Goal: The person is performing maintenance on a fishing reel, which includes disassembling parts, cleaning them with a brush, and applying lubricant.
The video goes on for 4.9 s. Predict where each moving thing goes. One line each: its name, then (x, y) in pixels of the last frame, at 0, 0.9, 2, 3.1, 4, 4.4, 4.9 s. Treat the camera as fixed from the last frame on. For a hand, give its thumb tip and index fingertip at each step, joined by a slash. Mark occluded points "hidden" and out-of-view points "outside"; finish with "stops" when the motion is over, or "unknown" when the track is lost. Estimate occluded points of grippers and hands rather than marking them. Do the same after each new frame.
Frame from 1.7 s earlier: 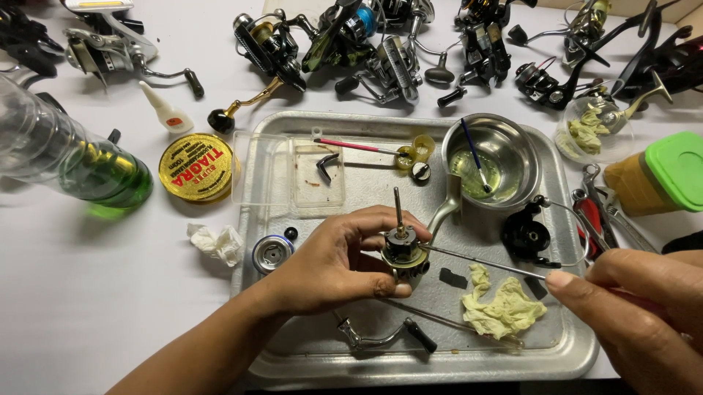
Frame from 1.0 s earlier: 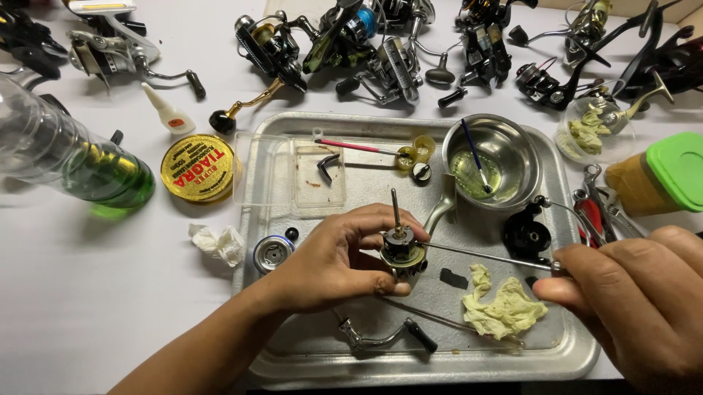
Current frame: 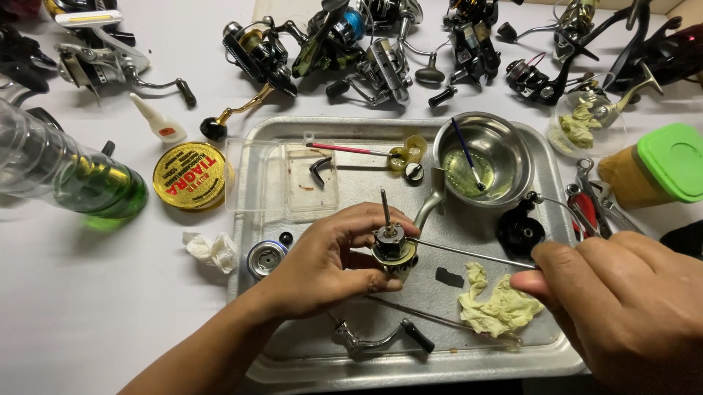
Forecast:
silver fishing reel body: (394, 249) (393, 246) (395, 254) (268, 164) (366, 201) (374, 207) (371, 213)
long red-handled screwdriver: (522, 264) (500, 259) (508, 265) hidden hidden hidden hidden
thin metal pick tool: (435, 319) (435, 319) (435, 319) (383, 245) (443, 201) (438, 211) (438, 218)
tiny metal screw: hidden hidden hidden (375, 263) (409, 231) (401, 235) (400, 238)
left hand: (399, 286)/(417, 237) (399, 280)/(414, 234) (399, 285)/(417, 240) (283, 183)/(247, 132) (372, 226)/(372, 178) (382, 236)/(378, 184) (387, 244)/(372, 193)
right hand: (515, 269)/(544, 265) (513, 279)/(515, 257) (520, 282)/(514, 268) (386, 267)/(388, 253) (417, 224)/(413, 237) (410, 233)/(408, 240) (408, 235)/(405, 242)

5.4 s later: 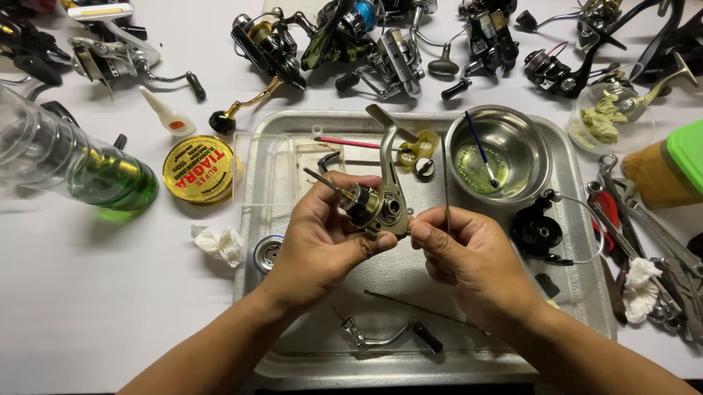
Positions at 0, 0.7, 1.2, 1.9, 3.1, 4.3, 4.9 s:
long red-handled screwdriver: hidden hidden hidden hidden (505, 253) (491, 251) (506, 258)
thin metal pick tool: (447, 214) (449, 214) (447, 209) (448, 209) (432, 313) stops
left hand: (393, 240)/(377, 188) (391, 239)/(376, 188) (390, 234)/(381, 181) (392, 234)/(386, 178) (385, 222)/(392, 177) (394, 231)/(402, 185) (396, 235)/(401, 188)
right hand: (417, 225)/(417, 238) (416, 224)/(413, 238) (413, 228)/(412, 237) (405, 237)/(411, 233) (519, 254)/(496, 227) (509, 249)/(492, 231) (520, 269)/(517, 239)

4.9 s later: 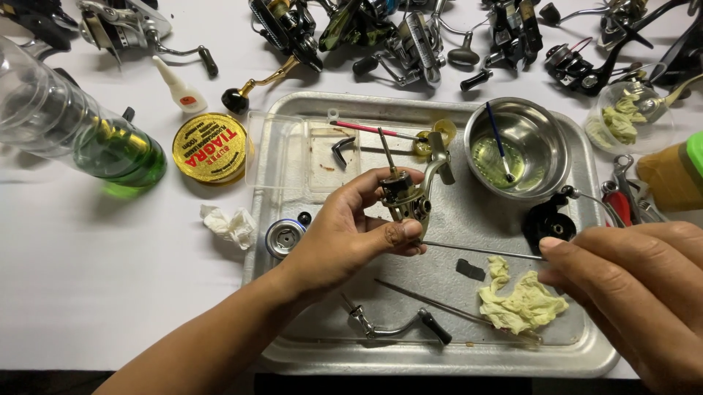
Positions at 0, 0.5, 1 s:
right hand: (547, 268)/(546, 237) (536, 277)/(555, 243) (537, 277)/(555, 248)

